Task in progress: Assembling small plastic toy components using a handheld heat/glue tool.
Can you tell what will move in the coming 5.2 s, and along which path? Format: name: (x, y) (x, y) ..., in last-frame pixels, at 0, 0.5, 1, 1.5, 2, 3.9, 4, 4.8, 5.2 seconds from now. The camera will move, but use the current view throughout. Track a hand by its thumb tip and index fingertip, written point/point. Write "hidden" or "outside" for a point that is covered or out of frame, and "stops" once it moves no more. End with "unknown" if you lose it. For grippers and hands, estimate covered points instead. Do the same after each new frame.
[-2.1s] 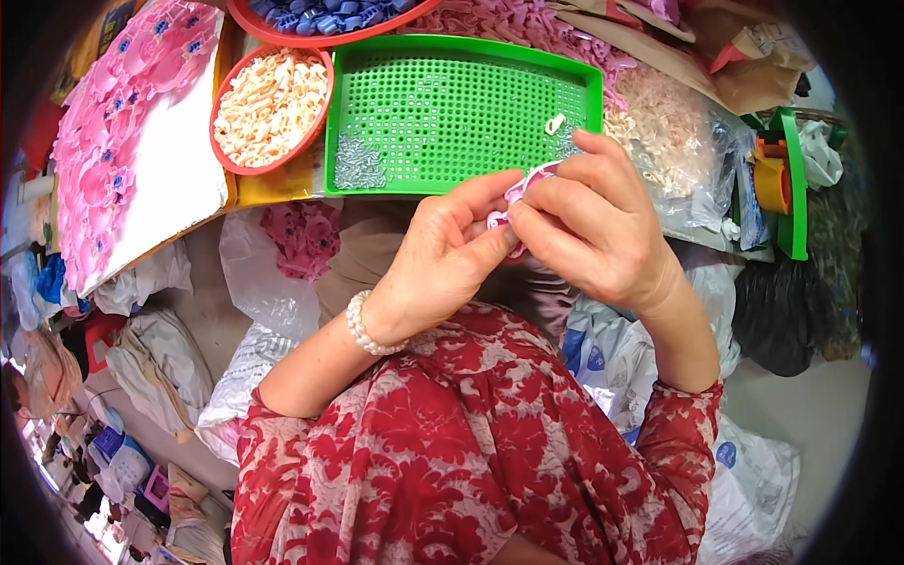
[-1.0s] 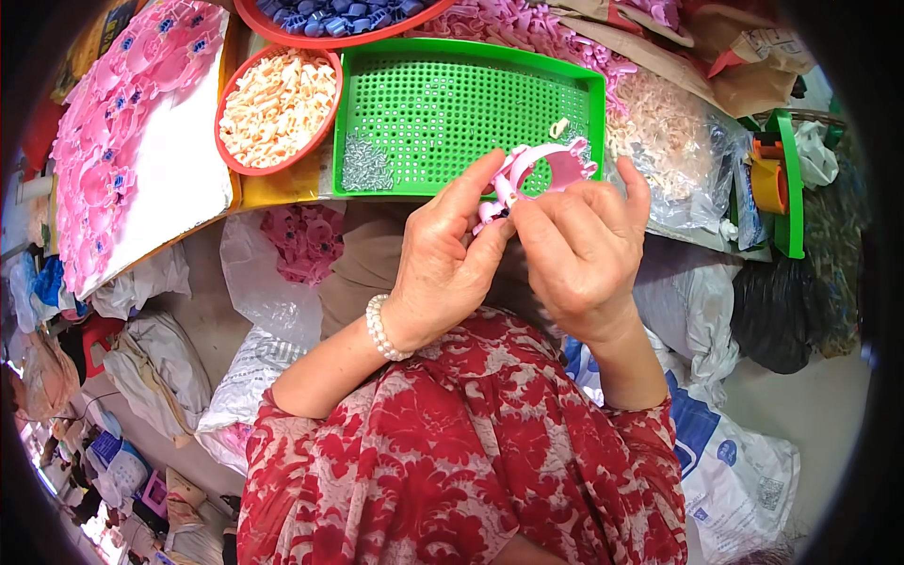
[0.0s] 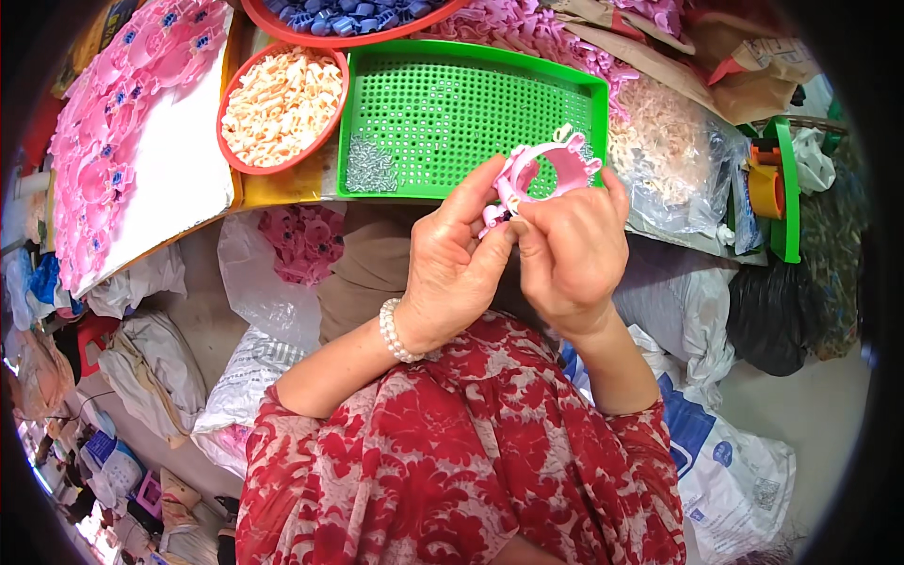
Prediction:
pink plastic bear-shaped toy shell: (538, 178) (543, 188) (543, 190) (540, 196) (536, 192) (519, 165) (519, 165) (544, 246) (518, 264)
left hand: (515, 226)/(500, 161) (516, 232)/(514, 164) (518, 234)/(504, 163) (503, 245)/(507, 171) (500, 207)/(523, 176) (468, 189)/(478, 146) (472, 190)/(480, 146) (482, 228)/(514, 197) (471, 246)/(504, 216)
right hand: (520, 221)/(528, 213) (519, 230)/(528, 226) (518, 228)/(526, 227) (522, 237)/(523, 224) (585, 235)/(592, 194) (509, 212)/(512, 200) (509, 213)/(512, 201) (544, 224)/(521, 196) (534, 244)/(515, 217)

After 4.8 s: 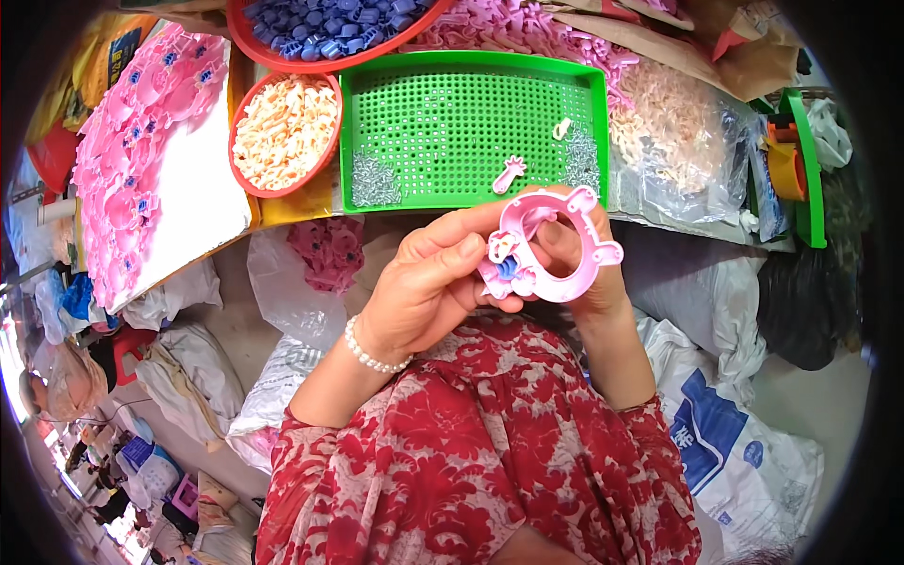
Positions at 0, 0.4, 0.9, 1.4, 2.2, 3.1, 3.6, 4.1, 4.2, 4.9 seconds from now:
pink plastic bear-shaped toy shell: (544, 249) (518, 268) (467, 291) (466, 283) (529, 260) (528, 240) (525, 239) (529, 232) (525, 223) (531, 221)
left hand: (474, 236)/(513, 200) (467, 254)/(503, 220) (423, 266)/(480, 241) (434, 254)/(475, 227) (501, 261)/(506, 210) (485, 250)/(502, 211) (501, 264)/(505, 212) (506, 267)/(505, 206) (505, 261)/(500, 198) (508, 268)/(496, 201)
right hand: (543, 226)/(520, 199) (534, 247)/(514, 221) (514, 281)/(520, 247) (518, 277)/(525, 256) (521, 255)/(516, 223) (556, 207)/(546, 212) (544, 204)/(543, 221) (558, 218)/(594, 177) (579, 239)/(614, 207) (526, 255)/(532, 265)

